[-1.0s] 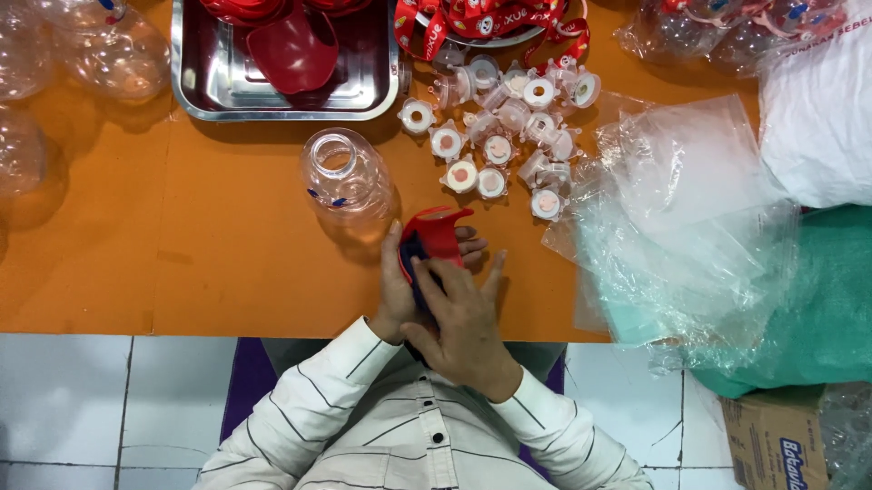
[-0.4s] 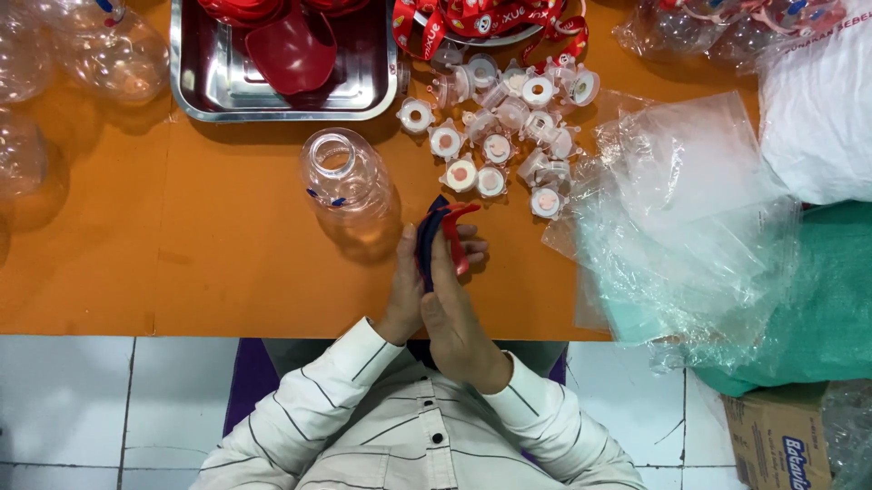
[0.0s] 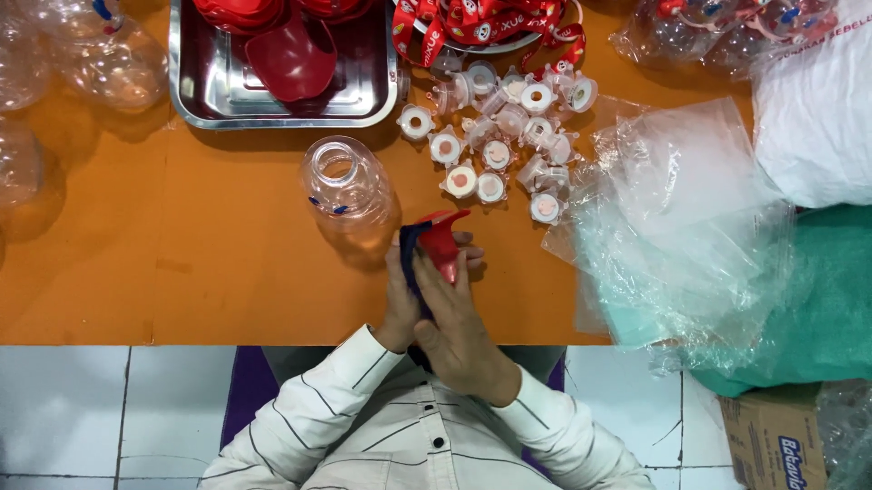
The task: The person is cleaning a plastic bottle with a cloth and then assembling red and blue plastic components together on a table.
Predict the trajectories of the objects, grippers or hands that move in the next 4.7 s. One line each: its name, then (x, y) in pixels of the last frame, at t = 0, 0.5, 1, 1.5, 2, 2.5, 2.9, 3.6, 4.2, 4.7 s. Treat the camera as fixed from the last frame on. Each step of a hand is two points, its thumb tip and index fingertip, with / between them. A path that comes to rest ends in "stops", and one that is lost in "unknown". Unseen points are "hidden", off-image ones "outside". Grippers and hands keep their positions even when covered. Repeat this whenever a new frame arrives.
red curved plastic piece: (440, 245) (431, 259) (437, 259) (443, 260) (440, 256) (447, 251) (481, 257) (468, 258) (455, 286) (436, 289)
dark blue cloth: (411, 265) (446, 249) (455, 241) (438, 261) (436, 261) (444, 296) (532, 270) (508, 232) (533, 253) (533, 253)
left hand: (391, 247)/(456, 230) (401, 234)/(450, 223) (407, 236)/(449, 225) (410, 246)/(445, 232) (407, 248)/(461, 238) (422, 239)/(453, 217) (457, 246)/(460, 258) (433, 244)/(452, 261) (443, 279)/(463, 274) (390, 214)/(314, 171)
right hand: (417, 326)/(407, 253) (441, 257)/(455, 241) (454, 248)/(468, 241) (431, 272)/(432, 256) (430, 280)/(423, 271) (427, 311)/(422, 270) (522, 265)/(515, 248) (516, 254)/(515, 220) (478, 273)/(468, 257) (462, 260)/(444, 260)

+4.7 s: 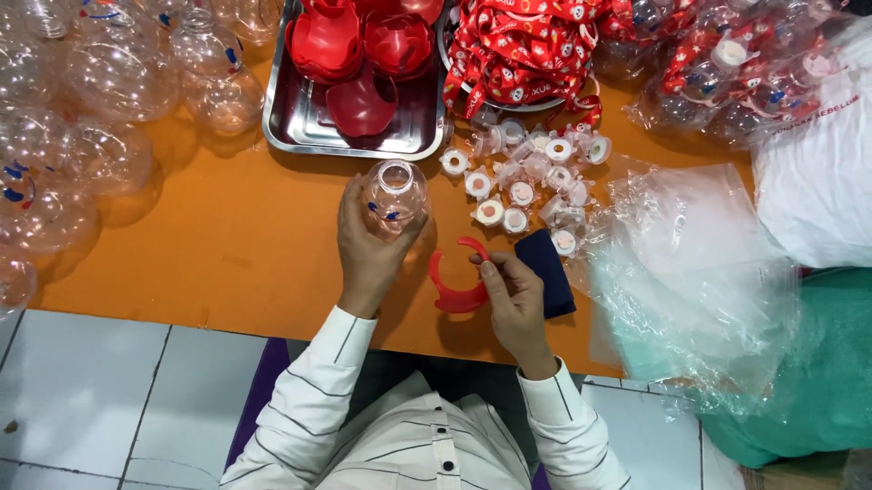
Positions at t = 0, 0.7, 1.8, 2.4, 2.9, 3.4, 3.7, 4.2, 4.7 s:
red curved plastic piece: (461, 286) (456, 291) (433, 236) (386, 162) (392, 172) (394, 171) (396, 170) (401, 185) (425, 209)
clear plastic bottle: (394, 203) (418, 244) (430, 222) (390, 151) (393, 164) (392, 164) (393, 163) (399, 177) (419, 202)
left hand: (425, 223)/(367, 183) (444, 281)/(429, 231) (421, 250)/(399, 183) (421, 192)/(378, 123) (418, 198)/(383, 144) (417, 198)/(384, 151) (415, 199)/(382, 156) (419, 215)/(388, 156) (433, 238)/(420, 173)
right hand: (485, 261)/(469, 262) (474, 252)/(464, 268) (403, 282)/(470, 198) (420, 189)/(432, 157) (421, 196)/(423, 176) (418, 197)/(433, 175) (416, 201)/(434, 176) (429, 196)/(434, 182) (459, 191)/(448, 181)

